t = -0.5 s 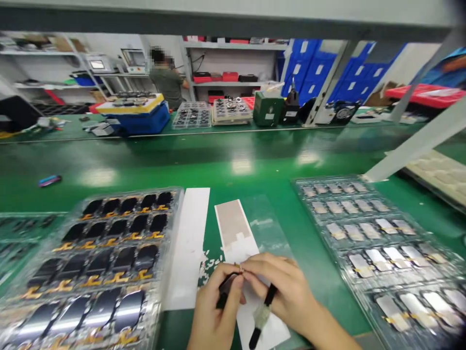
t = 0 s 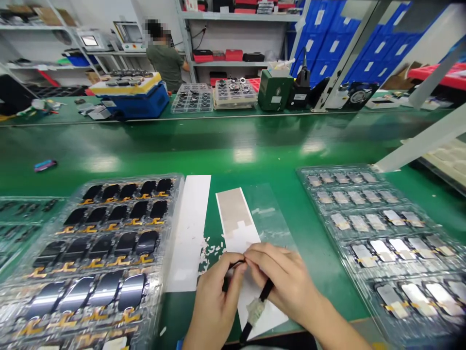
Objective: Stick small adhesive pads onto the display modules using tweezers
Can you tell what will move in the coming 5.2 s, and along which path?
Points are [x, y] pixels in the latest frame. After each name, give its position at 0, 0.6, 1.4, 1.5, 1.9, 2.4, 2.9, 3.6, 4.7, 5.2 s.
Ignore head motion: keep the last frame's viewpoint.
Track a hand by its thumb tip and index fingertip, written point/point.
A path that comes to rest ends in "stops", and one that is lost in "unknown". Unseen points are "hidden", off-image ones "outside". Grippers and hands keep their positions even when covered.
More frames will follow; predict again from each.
black tweezers with taped grip: [258, 305] [260, 279] [279, 257] [278, 257] [274, 264] [271, 266] [290, 218] [281, 232] [291, 248] [289, 247]
small display module with orange flex cable: [233, 271] [206, 266] [230, 274] [230, 275] [231, 270] [230, 270] [240, 265] [227, 275] [237, 260] [236, 262]
left hand: [243, 263]/[250, 268] [205, 259]/[203, 259] [236, 266]/[234, 268] [236, 265]/[235, 269] [238, 264]/[235, 265] [236, 260]/[237, 266] [241, 268]/[251, 260] [249, 285]/[258, 288] [236, 250]/[235, 254] [235, 251]/[238, 255]
right hand: [255, 258]/[243, 259] [243, 257]/[235, 264] [241, 264]/[242, 273] [241, 263]/[243, 273] [241, 261]/[241, 268] [240, 261]/[243, 272] [272, 219]/[269, 229] [259, 234]/[269, 235] [269, 250]/[277, 252] [267, 250]/[275, 252]

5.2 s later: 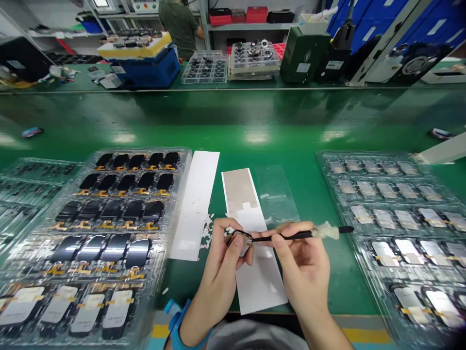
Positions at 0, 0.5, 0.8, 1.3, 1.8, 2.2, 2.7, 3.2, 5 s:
black tweezers with taped grip: [301, 234] [302, 235] [301, 233] [336, 234] [386, 214] [391, 234] [338, 232] [336, 231] [350, 229]
small display module with orange flex cable: [238, 241] [239, 242] [239, 241] [212, 237] [244, 252] [272, 264] [283, 249] [286, 249] [279, 260]
left hand: [239, 231]/[241, 235] [239, 230]/[240, 235] [237, 231]/[239, 234] [216, 222]/[213, 227] unknown
right hand: [274, 234]/[283, 237] [276, 233]/[284, 236] [275, 230]/[283, 233] [319, 229]/[327, 232] unknown

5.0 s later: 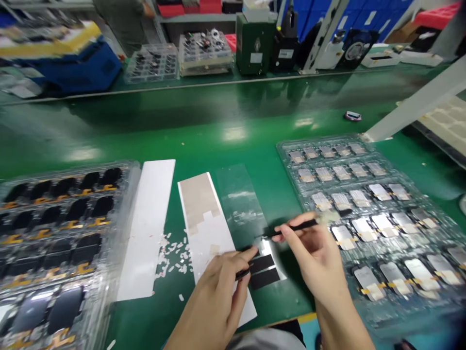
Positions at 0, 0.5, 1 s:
black tweezers with taped grip: [306, 225] [314, 243] [279, 285]
small display module with orange flex cable: [242, 272] [225, 272] [207, 271]
right hand: [284, 225]/[293, 226] [296, 247]/[297, 238] [238, 285]/[244, 291]

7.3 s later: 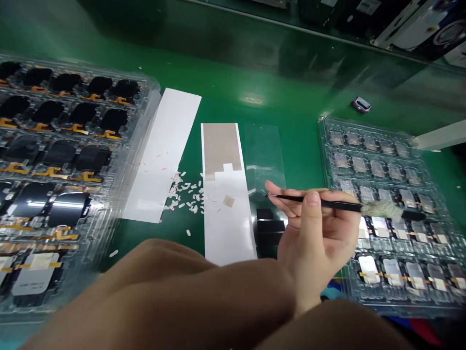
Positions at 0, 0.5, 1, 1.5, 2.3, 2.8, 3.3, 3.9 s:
black tweezers with taped grip: [342, 205] [344, 204] [378, 212] [343, 221] [352, 249] [342, 246] [344, 260] [343, 268]
right hand: [308, 191]/[319, 197] [310, 191]/[321, 197] [327, 195]/[345, 199] [287, 206]/[310, 211] [283, 214]/[309, 231] [278, 213]/[300, 228] [273, 218]/[299, 238] [269, 222]/[298, 238]

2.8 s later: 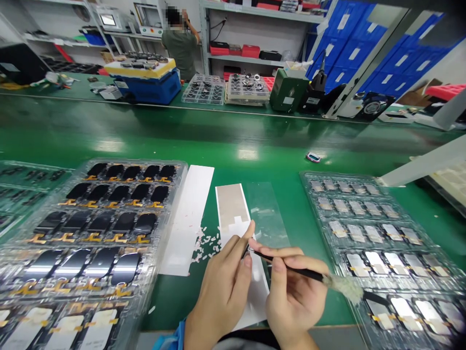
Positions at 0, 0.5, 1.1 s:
black tweezers with taped grip: [313, 275] [314, 283] [316, 289]

